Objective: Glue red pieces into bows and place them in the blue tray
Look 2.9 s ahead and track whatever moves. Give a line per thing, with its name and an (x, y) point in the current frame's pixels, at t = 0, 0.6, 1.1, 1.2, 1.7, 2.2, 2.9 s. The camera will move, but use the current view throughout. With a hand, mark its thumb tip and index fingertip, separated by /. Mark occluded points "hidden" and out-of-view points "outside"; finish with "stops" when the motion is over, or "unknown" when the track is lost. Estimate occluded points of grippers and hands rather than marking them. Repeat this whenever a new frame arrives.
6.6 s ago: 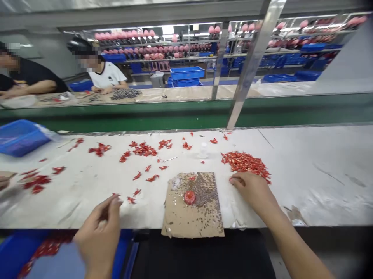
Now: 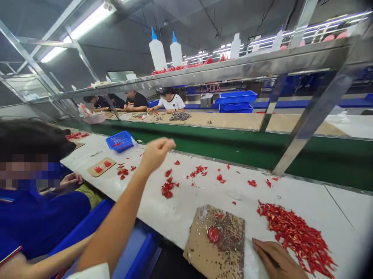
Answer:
red plastic bow: hidden (172, 194) (174, 209) (176, 215) (168, 227) (199, 248) (203, 268)
small red piece: hidden hidden (221, 241) (218, 239) (216, 239) (213, 255) (206, 273)
left hand: (172, 142)/(175, 147) (173, 199)/(175, 191) (176, 206)/(172, 199) (179, 216)/(175, 209) (166, 228)/(165, 222) (196, 251)/(198, 240) (204, 267)/(209, 259)
right hand: (257, 249)/(253, 241) (254, 249)/(252, 245) (223, 235)/(219, 235) (219, 232)/(215, 232) (217, 230)/(214, 232) (214, 247)/(213, 249) (207, 269)/(204, 266)

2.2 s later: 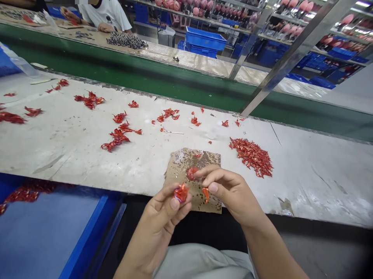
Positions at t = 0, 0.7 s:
red plastic bow: (181, 193) (193, 212)
small red piece: (206, 194) (197, 216)
left hand: (179, 197)/(176, 185) (194, 210)/(196, 199)
right hand: (206, 185)/(203, 187) (199, 211)/(196, 210)

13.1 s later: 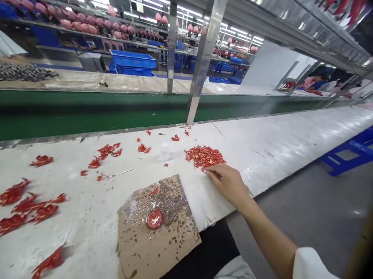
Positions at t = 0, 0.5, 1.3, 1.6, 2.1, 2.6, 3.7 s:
red plastic bow: (50, 262) (50, 262) (46, 269) (55, 261) (71, 249) outside outside
small red piece: hidden hidden hidden (161, 233) (153, 234) outside outside
right hand: (207, 172)/(204, 171) (200, 187)/(197, 189) (193, 184)/(189, 184) (163, 223)/(156, 227) (159, 228)/(152, 234) outside outside

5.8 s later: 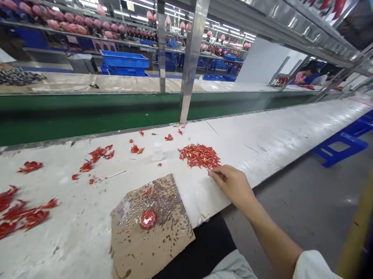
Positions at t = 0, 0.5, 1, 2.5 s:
red plastic bow: (34, 220) (34, 220) hidden outside
small red piece: (210, 173) (210, 173) (205, 179) (142, 234)
right hand: (212, 175)/(210, 176) (211, 174)/(208, 174) (206, 181)/(202, 179) (149, 221)/(145, 233)

